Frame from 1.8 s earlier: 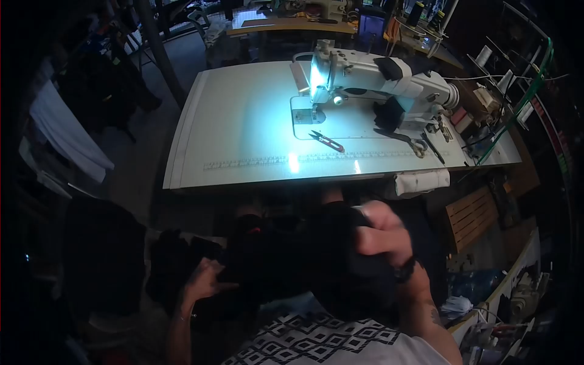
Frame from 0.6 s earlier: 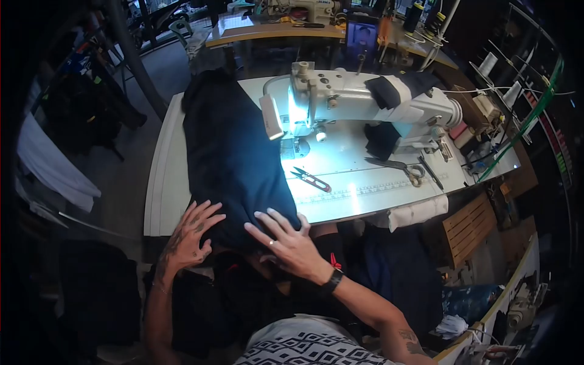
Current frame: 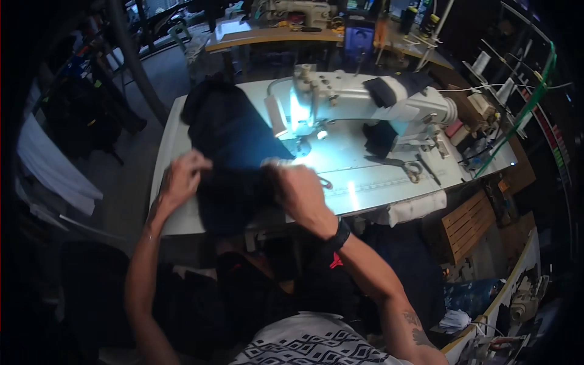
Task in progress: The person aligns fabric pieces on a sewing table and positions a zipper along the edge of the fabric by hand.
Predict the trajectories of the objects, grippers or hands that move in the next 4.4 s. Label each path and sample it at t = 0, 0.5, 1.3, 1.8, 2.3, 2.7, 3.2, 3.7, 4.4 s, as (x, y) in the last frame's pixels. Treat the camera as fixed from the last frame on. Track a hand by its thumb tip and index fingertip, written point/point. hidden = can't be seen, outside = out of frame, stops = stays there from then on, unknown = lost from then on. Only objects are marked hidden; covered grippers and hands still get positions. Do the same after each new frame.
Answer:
large dark fabric panel: (234, 155) (231, 173) (233, 153) (229, 164) stops
small dark fabric strip: hidden hidden hidden (382, 138) (390, 133) (405, 140) (384, 187) (288, 240) (279, 234)
red thread snips: (324, 182) (324, 182) (324, 182) (324, 182) (324, 182) (324, 182) (324, 182) (319, 173) (363, 167)
left hand: (196, 174)/(208, 166) (186, 198)/(200, 190) (247, 167)/(248, 162) (355, 158)/(353, 157) (380, 140)/(378, 134) (382, 143)/(385, 130) (370, 191)/(381, 194) (269, 221)/(293, 219) (267, 223)/(284, 218)
right hand: (280, 180)/(266, 164) (250, 249)/(238, 226) (390, 149)/(397, 153) (393, 135)/(398, 146) (404, 124)/(402, 130) (420, 132)/(418, 136) (386, 215)/(389, 206) (329, 195)/(328, 180) (298, 253)/(296, 240)

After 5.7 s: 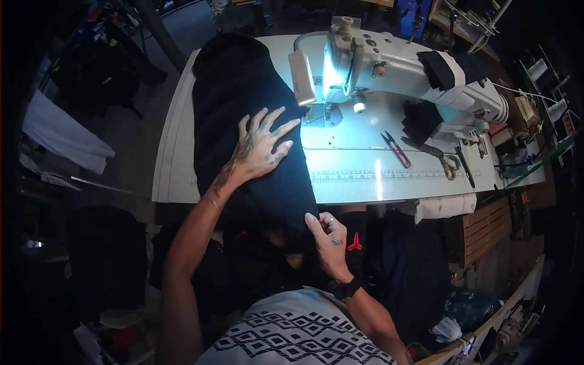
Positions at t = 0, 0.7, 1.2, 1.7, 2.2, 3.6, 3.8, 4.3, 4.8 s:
large dark fabric panel: (242, 128) (261, 126) (263, 125) (260, 130) (268, 131) (254, 117) (256, 113) (255, 117) (259, 122)
small dark fabric strip: (294, 187) (309, 181) (311, 175) (312, 175) (311, 178) (314, 171) (312, 168) (310, 173) (306, 170)
left hand: (288, 146)/(294, 122) (303, 139)/(303, 126) (304, 146)/(307, 134) (301, 146)/(307, 134) (300, 145)/(306, 132) stops
right hand: (307, 215)/(305, 223) (320, 206)/(318, 217) (323, 205)/(320, 217) (322, 207)/(320, 213) (321, 212)/(318, 211) (328, 210)/(326, 216) (327, 208)/(324, 215) (325, 210)/(329, 213) (310, 163)/(313, 143)

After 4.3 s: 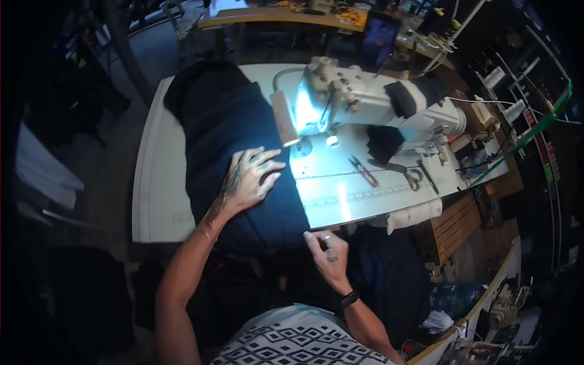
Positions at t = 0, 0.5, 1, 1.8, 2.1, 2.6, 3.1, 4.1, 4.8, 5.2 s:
left hand: (275, 178)/(281, 167) (274, 176)/(280, 166) (281, 161)/(283, 140) (279, 165)/(276, 155) (277, 167)/(273, 164) (276, 165)/(273, 161) (277, 162)/(282, 146) (284, 154)/(282, 142) (283, 171)/(288, 154) (282, 168)/(288, 151)
right hand: (307, 235)/(310, 237) (289, 194)/(289, 175) (290, 197)/(287, 175) (290, 196)/(289, 176) (289, 196)/(288, 176) (291, 194)/(289, 174) (291, 195)/(290, 175) (296, 189)/(296, 169) (297, 187)/(297, 166) (297, 185)/(299, 164)

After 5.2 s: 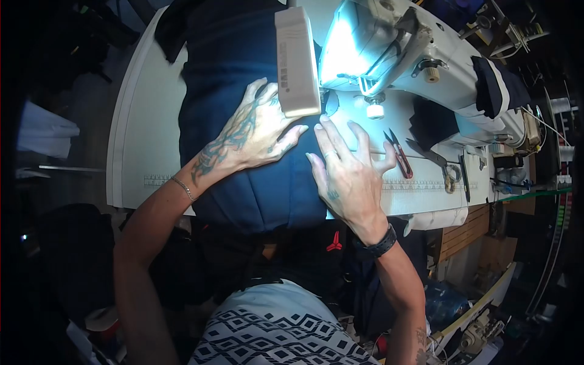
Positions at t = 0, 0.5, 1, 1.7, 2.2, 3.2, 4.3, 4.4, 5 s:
large dark fabric panel: (242, 109) (242, 113) (242, 110) (246, 108) (241, 95) (254, 105) (258, 120) stops
small dark fabric strip: (306, 169) (305, 168) (305, 168) (306, 165) (305, 162) (312, 168) (315, 165) (316, 160) (311, 161)
left hand: (298, 129)/(310, 107) (296, 126)/(305, 104) (299, 125)/(309, 107) (298, 128)/(309, 110) (296, 131)/(304, 112) (305, 153)/(309, 127) (288, 220)/(306, 202) (291, 216)/(306, 202) (294, 222)/(314, 207)

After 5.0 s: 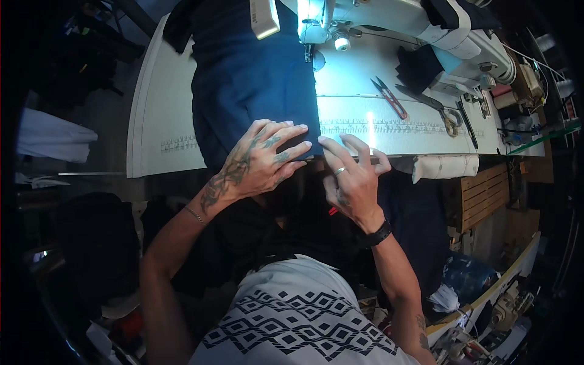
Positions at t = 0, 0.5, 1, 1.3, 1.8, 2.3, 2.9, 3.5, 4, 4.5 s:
large dark fabric panel: (251, 78) (246, 85) (244, 84) (246, 83) (245, 83) (247, 84) (244, 75) (242, 47) (244, 44) (243, 30)
small dark fabric strip: (303, 105) (301, 104) (302, 105) (301, 108) (304, 109) (305, 109) (303, 98) (299, 91) (305, 86) (308, 71)
left hand: (295, 164)/(310, 145) (297, 159)/(299, 139) (296, 110)/(290, 92) (298, 132)/(300, 106) (300, 133)/(300, 109) (302, 130)/(302, 104) (299, 111)/(299, 88) (296, 77)/(293, 61) (299, 93)/(300, 78) (294, 69)/(291, 62)
right hand: (332, 175)/(323, 152) (317, 174)/(318, 148) (318, 174)/(318, 146) (327, 176)/(318, 148) (324, 176)/(320, 148) (322, 169)/(319, 141) (320, 145)/(318, 118) (316, 97)/(316, 79) (309, 116)/(314, 90) (315, 101)/(319, 80)

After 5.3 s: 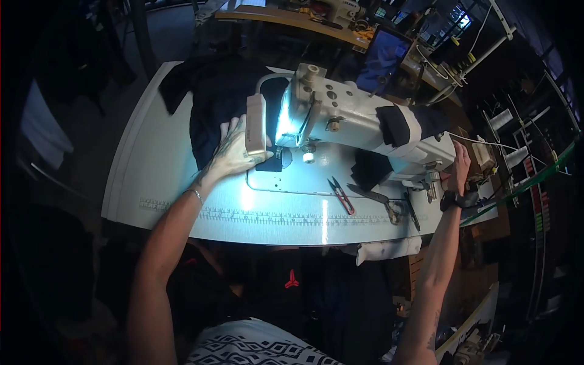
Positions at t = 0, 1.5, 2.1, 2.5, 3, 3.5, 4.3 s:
large dark fabric panel: (222, 109) (177, 123) (185, 141) (190, 133) (193, 134) (189, 138) (191, 152)
small dark fabric strip: (270, 155) (214, 142) (225, 198) (228, 202) stops
red thread snips: (342, 196) (240, 164) (302, 205) stops
left hand: (272, 159)/(263, 148) (220, 156)/(216, 150) (210, 175)/(207, 157) (211, 178)/(208, 160) (211, 178)/(209, 160) (211, 178)/(211, 160) (225, 146)/(220, 139)
right hand: (458, 144)/(451, 139) (246, 170)/(247, 158) (325, 168)/(339, 153) (416, 134)/(424, 151) (390, 77)/(411, 84) (452, 113)/(447, 133) (264, 284)/(273, 282)

